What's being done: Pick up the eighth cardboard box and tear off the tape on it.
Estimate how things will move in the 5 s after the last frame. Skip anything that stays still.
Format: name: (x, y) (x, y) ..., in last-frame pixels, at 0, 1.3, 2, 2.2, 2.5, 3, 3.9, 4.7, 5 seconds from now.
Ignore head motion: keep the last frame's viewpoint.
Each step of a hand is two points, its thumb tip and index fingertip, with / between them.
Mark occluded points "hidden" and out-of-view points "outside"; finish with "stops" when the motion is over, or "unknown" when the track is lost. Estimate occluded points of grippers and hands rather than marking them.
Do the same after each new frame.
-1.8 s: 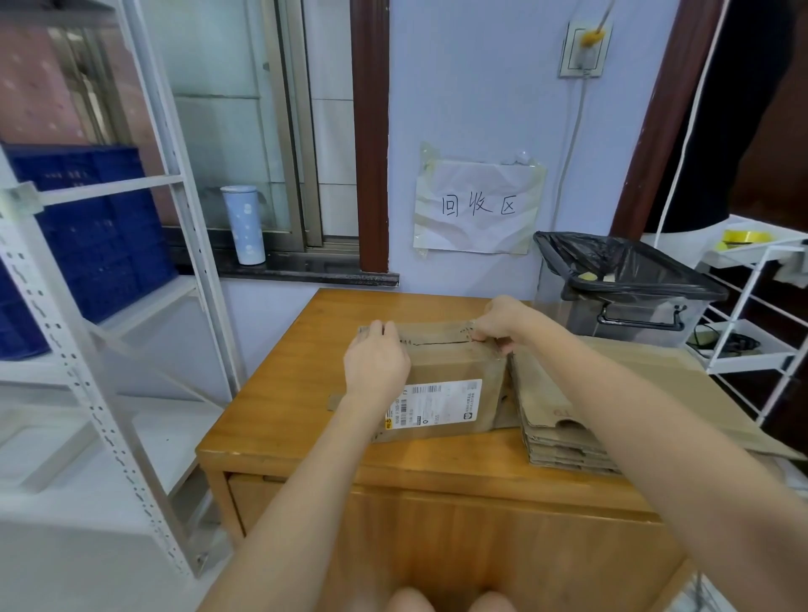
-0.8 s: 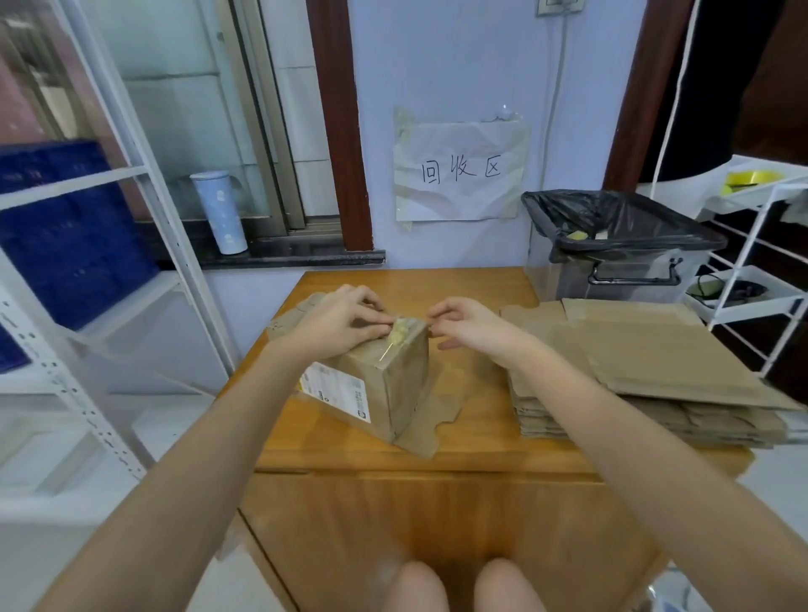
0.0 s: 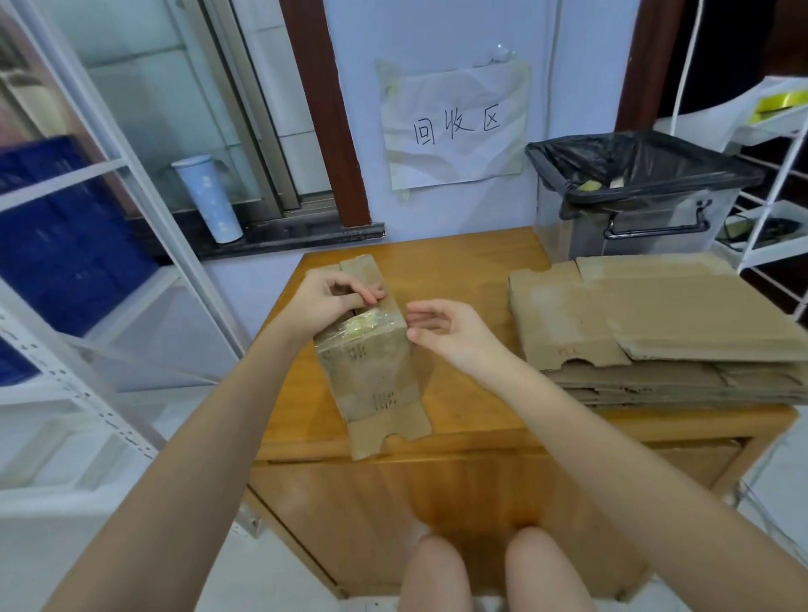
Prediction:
small cardboard box with white shipping label: (366, 351) (365, 357) (375, 352) (383, 351) (386, 344) (389, 340) (384, 340) stops
strip of clear yellowish tape: (362, 324) (359, 328) (380, 320) (390, 316) (406, 310) (422, 305) (423, 293) (417, 293) (413, 291)
left hand: (368, 303)/(376, 303) (371, 305)/(375, 300) (379, 300)/(384, 297) (374, 289)/(388, 292) (373, 279)/(394, 284) (390, 271)/(406, 281) (421, 299)/(413, 299) (418, 298)/(415, 290) (418, 297)/(409, 294)
right hand: (405, 332)/(405, 308) (409, 328)/(400, 325) (435, 312)/(429, 317) (446, 310)/(441, 315) (459, 296)/(455, 304) (472, 277)/(468, 284) (447, 269)/(452, 255) (425, 275)/(413, 275) (416, 286)/(397, 284)

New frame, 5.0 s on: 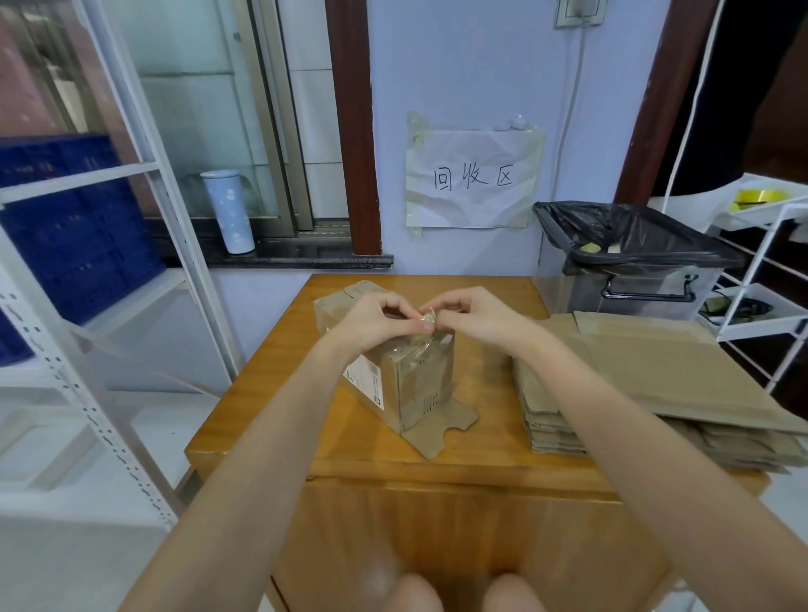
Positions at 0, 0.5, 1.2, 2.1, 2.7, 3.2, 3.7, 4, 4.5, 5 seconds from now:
strip of clear yellowish tape: (428, 322) (427, 321) (426, 321) (417, 332) (424, 328) (437, 338) (435, 338) (446, 335) (437, 345) (437, 364)
left hand: (431, 328)/(423, 325) (431, 326)/(433, 305) (431, 326)/(424, 313) (418, 318)/(428, 312) (404, 308)/(421, 310) (408, 319)/(430, 315) (411, 322)/(432, 316) (414, 324)/(431, 318) (411, 319)/(432, 314) (411, 315)/(432, 311)
right hand: (432, 318)/(414, 314) (427, 329)/(434, 316) (430, 338)/(435, 318) (424, 323)/(422, 296) (434, 328)/(435, 311) (450, 326)/(441, 325) (410, 356)/(434, 317) (430, 347)/(445, 317) (436, 355)/(446, 341) (442, 375)/(446, 362)

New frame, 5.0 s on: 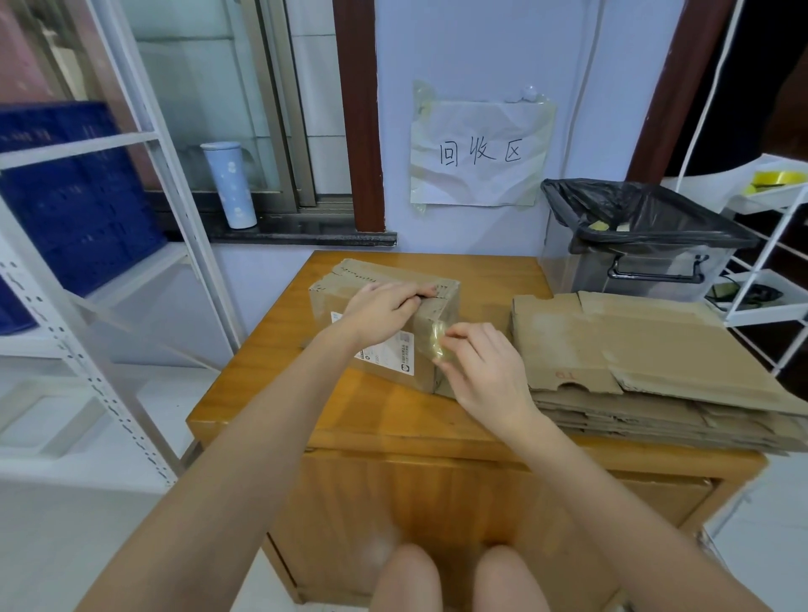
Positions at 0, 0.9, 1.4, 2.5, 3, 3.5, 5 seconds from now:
strip of clear yellowish tape: (438, 341) (437, 344) (436, 340) (445, 360) (452, 382) (463, 325) (525, 253)
left hand: (413, 292)/(434, 288) (423, 295)/(436, 289) (424, 294)/(436, 287) (431, 291)/(436, 289) (431, 289)/(438, 287) (425, 293)/(432, 289) (526, 259)/(513, 233)
right hand: (443, 351)/(447, 339) (456, 361)/(443, 346) (435, 361)/(435, 342) (463, 378)/(452, 364) (457, 386)/(455, 370) (455, 320)/(469, 304) (544, 272)/(514, 299)

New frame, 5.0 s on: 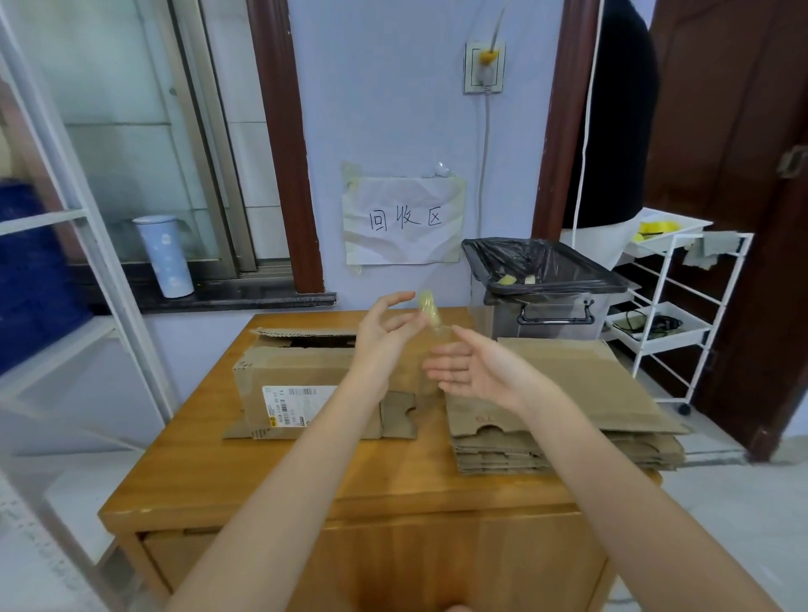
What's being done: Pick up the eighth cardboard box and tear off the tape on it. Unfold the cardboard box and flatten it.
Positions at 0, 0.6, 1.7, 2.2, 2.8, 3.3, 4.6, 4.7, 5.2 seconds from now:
small cardboard box with white shipping label: (309, 385) (309, 385) (309, 385) (309, 385) (318, 389) (323, 387) (329, 391) stops
strip of clear yellowish tape: (432, 312) (464, 331) (516, 281) hidden hidden hidden hidden hidden hidden
left hand: (431, 317)/(418, 295) (462, 337)/(470, 318) (497, 270)/(507, 273) (450, 269)/(458, 272) (276, 319)/(275, 322) (275, 347)/(274, 329) (304, 359)/(296, 349) (305, 363)/(292, 346) (283, 422)/(285, 398)
right hand: (451, 326)/(428, 352) (466, 314)/(466, 333) (525, 274)/(525, 281) (492, 253)/(490, 263) (340, 323)/(345, 331) (351, 352)/(346, 346) (361, 301)/(358, 332) (362, 298)/(356, 334) (351, 327)/(359, 331)

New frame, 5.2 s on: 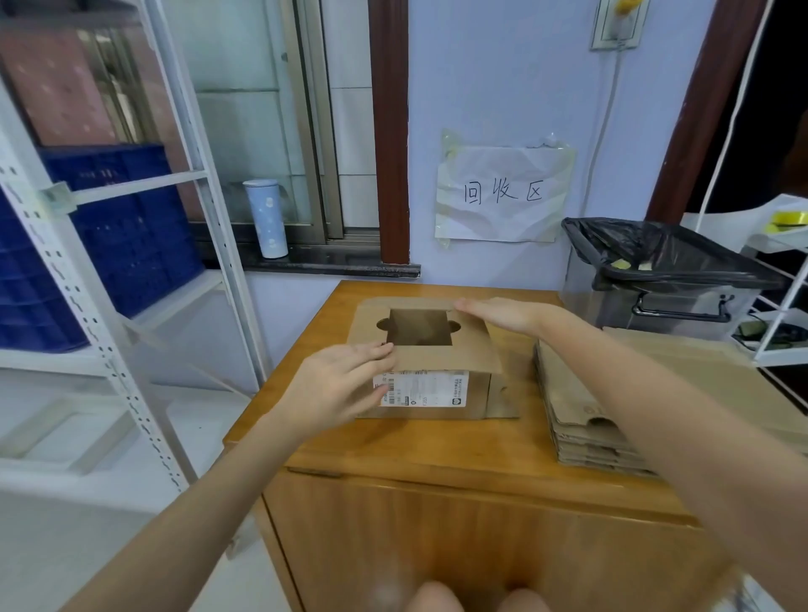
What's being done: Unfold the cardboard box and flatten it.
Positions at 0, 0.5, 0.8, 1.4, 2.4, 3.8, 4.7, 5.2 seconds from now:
small cardboard box with white shipping label: (422, 362) (424, 359) (421, 361) (430, 358) (424, 351) (422, 336) (406, 372) (406, 371)
left hand: (389, 384)/(390, 361) (384, 379)/(389, 373) (385, 332)/(392, 323) (391, 339)/(383, 348) (341, 338)/(333, 325) (355, 341)/(359, 333) (349, 357)/(334, 369) (347, 349)/(345, 331)
right hand: (455, 299)/(457, 304) (436, 313)/(451, 306) (436, 332)/(454, 314) (471, 309)/(462, 308) (510, 337)/(514, 340) (480, 336)/(484, 318) (460, 342)/(475, 369) (424, 357)/(429, 326)

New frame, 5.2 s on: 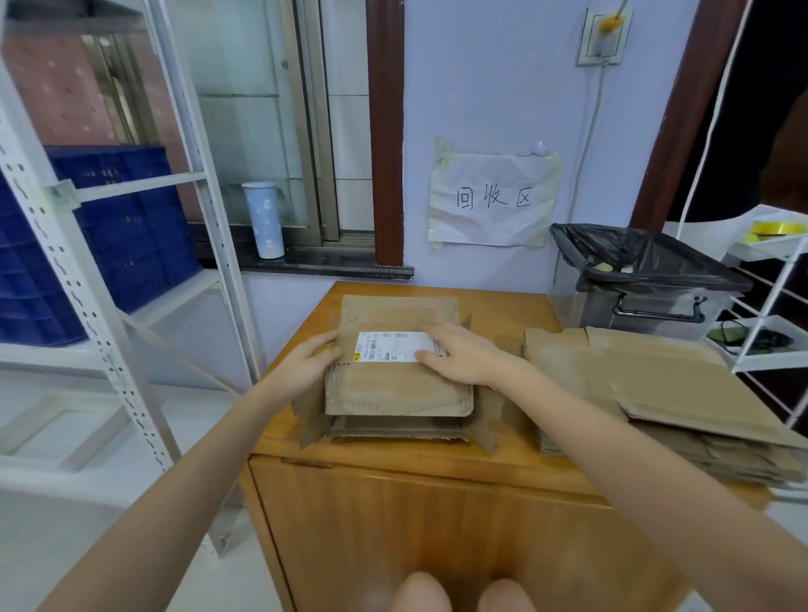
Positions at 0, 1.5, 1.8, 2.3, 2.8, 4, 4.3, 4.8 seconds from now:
small cardboard box with white shipping label: (398, 366) (398, 399) (399, 404) (397, 405) (397, 404) (418, 366) (502, 338) (641, 362)
left hand: (341, 343)/(340, 327) (394, 405)/(392, 380) (402, 405)/(381, 394) (403, 388)/(388, 363) (385, 377)/(375, 376) (404, 357)/(353, 343) (492, 332)/(436, 309) (631, 353)/(566, 334)
right hand: (415, 351)/(420, 323) (416, 389)/(435, 358) (407, 393)/(424, 366) (405, 388)/(419, 370) (412, 401)/(429, 376) (427, 364)/(486, 342) (512, 334)/(573, 318) (657, 356)/(729, 340)

